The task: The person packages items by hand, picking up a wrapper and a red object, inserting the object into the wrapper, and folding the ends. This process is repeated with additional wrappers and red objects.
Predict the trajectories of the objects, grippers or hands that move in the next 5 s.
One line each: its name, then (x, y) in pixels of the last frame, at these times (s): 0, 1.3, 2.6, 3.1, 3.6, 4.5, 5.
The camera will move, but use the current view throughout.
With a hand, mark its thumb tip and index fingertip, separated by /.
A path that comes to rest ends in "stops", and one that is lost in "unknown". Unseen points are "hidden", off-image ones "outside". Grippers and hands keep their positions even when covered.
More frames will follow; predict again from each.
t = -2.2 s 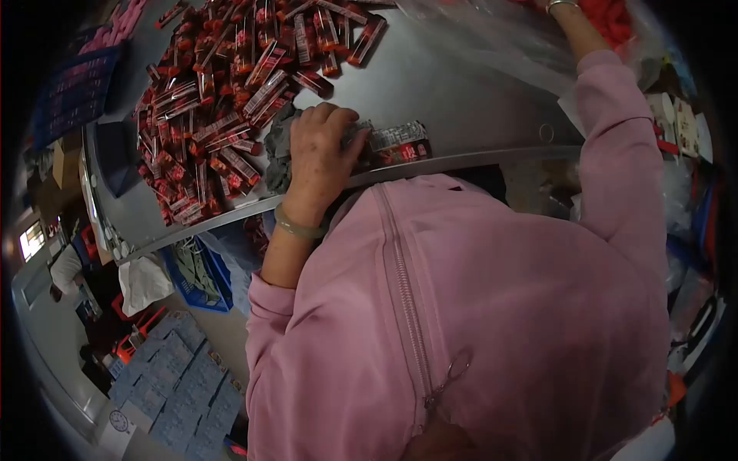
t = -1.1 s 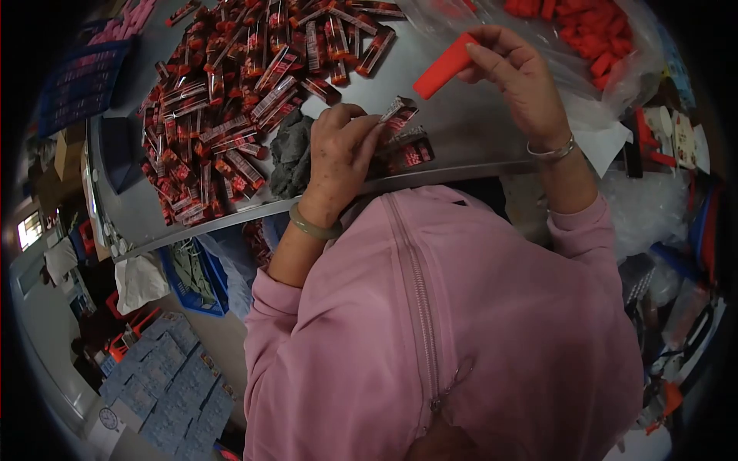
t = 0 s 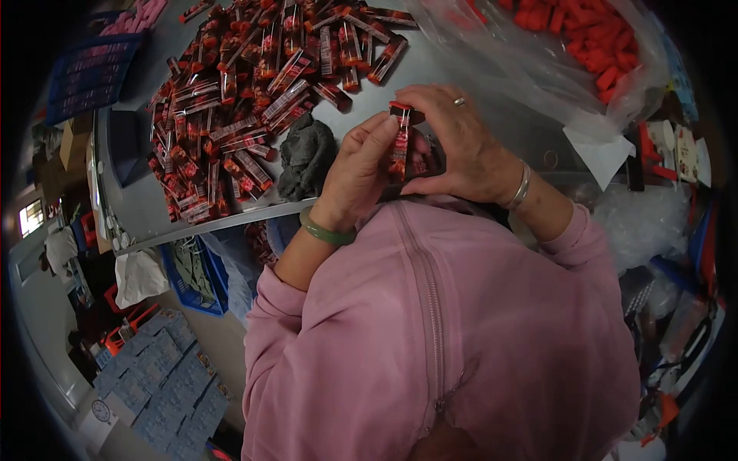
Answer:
red plastic tube: hidden hidden (495, 48) (457, 86) (438, 84) (406, 115) (396, 111)
printed wrapper sleeve: hidden hidden (411, 143) (417, 135) (411, 128) (406, 117) (396, 114)
printed wrapper sleeve: hidden hidden hidden (432, 136) (423, 130) (428, 128) (431, 119)
left hand: (389, 115)/(415, 121) (220, 38)/(224, 33) (405, 150)/(398, 145) (403, 143)/(406, 134) (406, 131)/(406, 127) (394, 105)/(418, 107) (379, 103)/(410, 101)
right hand: (411, 178)/(400, 103) (527, 22)/(535, 1) (526, 68)/(517, 50) (484, 57)/(469, 55) (453, 65)/(442, 58) (410, 153)/(408, 73) (419, 132)/(422, 70)

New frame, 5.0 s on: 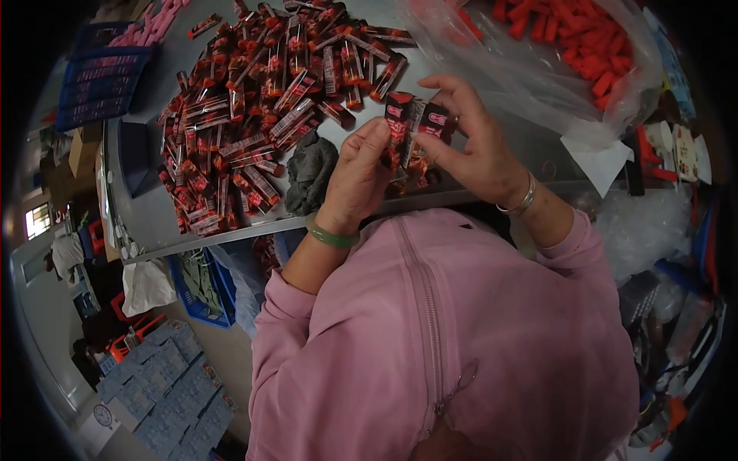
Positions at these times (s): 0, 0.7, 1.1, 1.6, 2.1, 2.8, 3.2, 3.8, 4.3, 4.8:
red plastic tube: hidden hidden hidden hidden (475, 58) (447, 92) (419, 137) (413, 140) (258, 70) hidden
printed wrapper sleeve: (428, 136) (433, 122) (410, 119) (412, 131) (420, 133) (418, 140) (418, 142) (413, 144) (258, 70) hidden
left hand: (379, 122)/(408, 118) (246, 64)/(221, 52) (401, 117)/(405, 114) (399, 134)/(406, 137) (407, 136)/(417, 134) (406, 147)/(414, 143) (410, 138)/(427, 136) (407, 134)/(423, 123) (265, 73)/(258, 59) (398, 151)/(390, 141)
right hand: (417, 148)/(418, 88) (436, 121)/(432, 90) (460, 85)/(452, 60) (519, 41)/(508, 30) (499, 59)/(483, 46) (462, 75)/(448, 59) (432, 152)/(420, 102) (419, 185)/(421, 89) (523, 41)/(536, 22) (464, 28)/(471, 16)

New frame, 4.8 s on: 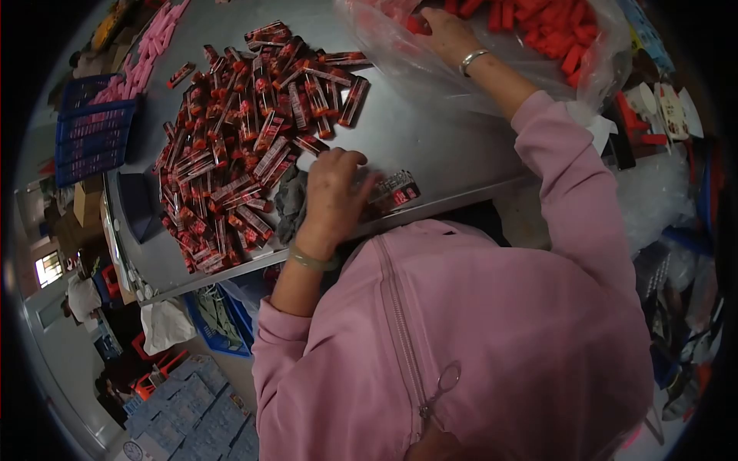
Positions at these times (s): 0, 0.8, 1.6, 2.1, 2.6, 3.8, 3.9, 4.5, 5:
red plastic tube: (414, 23) (470, 52) (396, 112) (384, 118) (378, 147) (366, 149) (357, 148) hidden hidden
printed wrapper sleeve: hidden (395, 183) (375, 162) (374, 159) (376, 153) (364, 153) (354, 151) hidden hidden
printed wrapper sleeve: hidden hidden hidden (390, 160) (398, 160) (392, 147) (397, 135) (371, 154) (373, 158)
left hand: (370, 174)/(360, 165) (377, 179)/(377, 177) (363, 166)/(365, 159) (364, 156)/(369, 153) (377, 153)/(385, 148) (350, 151)/(368, 141) (343, 153)/(357, 145) (325, 145)/(314, 134) (362, 159)/(368, 162)
right hand: (420, 35)/(425, 21) (471, 53)/(468, 35) (400, 79)/(394, 72) (386, 101)/(378, 91) (378, 122)/(380, 110) (392, 149)/(376, 110) (396, 137)/(382, 102) (382, 145)/(367, 121) (420, 19)/(425, 10)

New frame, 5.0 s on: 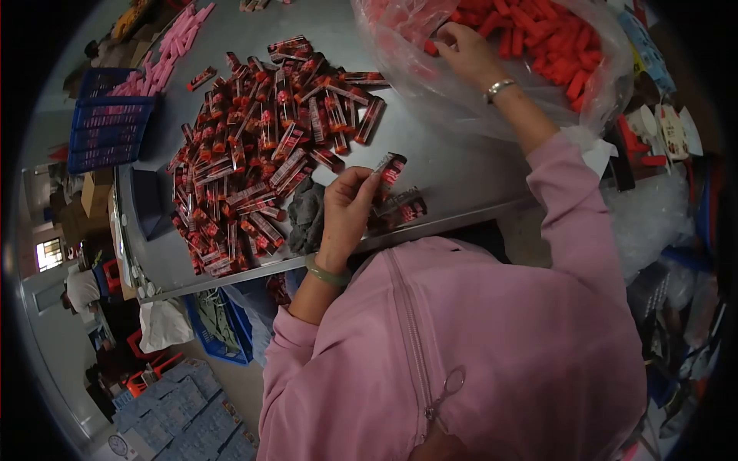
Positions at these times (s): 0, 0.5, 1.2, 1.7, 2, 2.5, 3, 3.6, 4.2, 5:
red plastic tube: (430, 47) (446, 41) (425, 125) (395, 154) (387, 176) (389, 173) (219, 140) hidden hidden hidden
printed wrapper sleeve: (387, 175) (391, 174) (396, 177) (393, 172) (387, 179) (389, 176) (220, 139) hidden hidden hidden
printed wrapper sleeve: hidden hidden hidden hidden hidden hidden hidden (403, 202) (403, 190) (390, 177)
left hand: (377, 175)/(382, 178) (380, 176)/(386, 178) (380, 180)/(390, 178) (385, 174)/(402, 170) (384, 175)/(400, 172) (391, 180)/(396, 170) (226, 145)/(217, 139) (395, 207)/(388, 197) (383, 191)/(386, 185) (373, 182)/(376, 176)
right hand: (436, 44)/(441, 36) (454, 46)/(460, 35) (442, 89)/(435, 87) (401, 143)/(390, 129) (401, 206)/(386, 140) (398, 210)/(388, 129) (488, 93)/(492, 71) (496, 45)/(505, 28) (491, 56)/(493, 42) (435, 93)/(418, 83)

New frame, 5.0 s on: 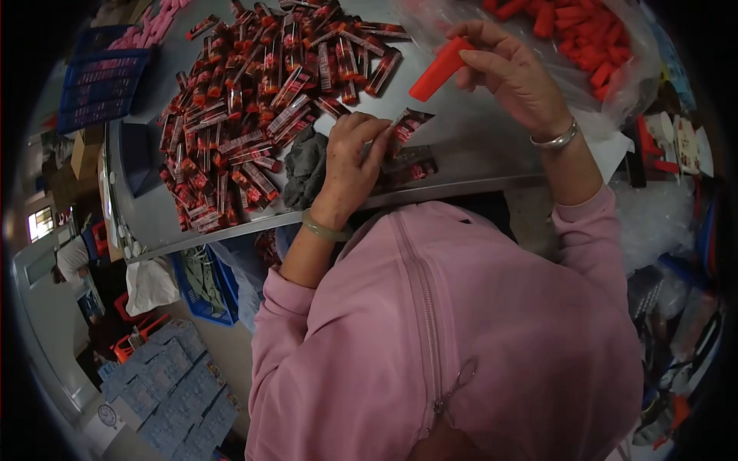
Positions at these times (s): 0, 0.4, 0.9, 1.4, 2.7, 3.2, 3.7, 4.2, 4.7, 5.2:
red plastic tube: (441, 69) (434, 87) (416, 100) (402, 122) (235, 82) hidden hidden hidden hidden hidden
printed wrapper sleeve: (404, 130) (399, 131) (406, 129) (402, 125) (235, 82) hidden hidden hidden hidden hidden
red plastic tube: hidden hidden hidden hidden hidden hidden hidden (507, 10) (448, 102) (447, 106)
printed wrapper sleeve: hidden (418, 124) (427, 134) (423, 137) (430, 118) (406, 117) (402, 132) (404, 127) (411, 142) (411, 146)
left hand: (385, 134)/(387, 128) (385, 133)/(389, 126) (399, 127)/(411, 125) (390, 119)/(406, 115) (245, 90)/(244, 82) (390, 115)/(390, 107) (391, 130)/(397, 131) (389, 127)/(394, 123) (397, 135)/(402, 130) (412, 142)/(417, 133)
right hand: (469, 45)/(448, 34) (456, 47)/(442, 49) (420, 81)/(415, 68) (407, 158)/(404, 86) (436, 103)/(429, 73) (414, 110)/(405, 76) (526, 14)/(516, 1) (502, 37)/(488, 19) (462, 98)/(445, 94) (449, 119)/(444, 97)

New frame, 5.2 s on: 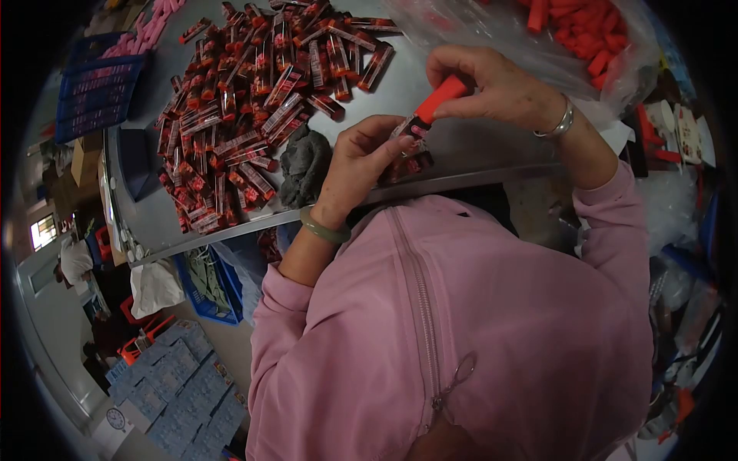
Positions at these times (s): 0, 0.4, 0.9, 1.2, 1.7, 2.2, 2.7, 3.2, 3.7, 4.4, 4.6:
red plastic tube: (438, 99) (420, 100) (418, 103) (417, 103) (400, 133) (397, 142) (390, 139) (367, 142) (152, 146) hidden hidden
printed wrapper sleeve: (404, 141) (397, 146) (396, 146) (397, 148) (400, 135) (397, 142) (390, 139) (367, 142) (152, 146) hidden hidden
left hand: (405, 137)/(410, 127) (391, 130)/(407, 124) (393, 136)/(408, 129) (395, 137)/(408, 128) (386, 115)/(407, 112) (380, 119)/(411, 120) (371, 119)/(398, 112) (353, 124)/(371, 117) (153, 147)/(152, 142) (373, 168)/(363, 152) (397, 163)/(389, 145)
right hand: (441, 112)/(435, 89) (437, 99)/(411, 76) (437, 93)/(414, 74) (438, 89)/(418, 70) (403, 169)/(401, 91) (405, 176)/(391, 101) (398, 172)/(385, 99) (377, 173)/(358, 102) (394, 169)/(379, 96) (530, 8)/outside (508, 17)/(514, 6)

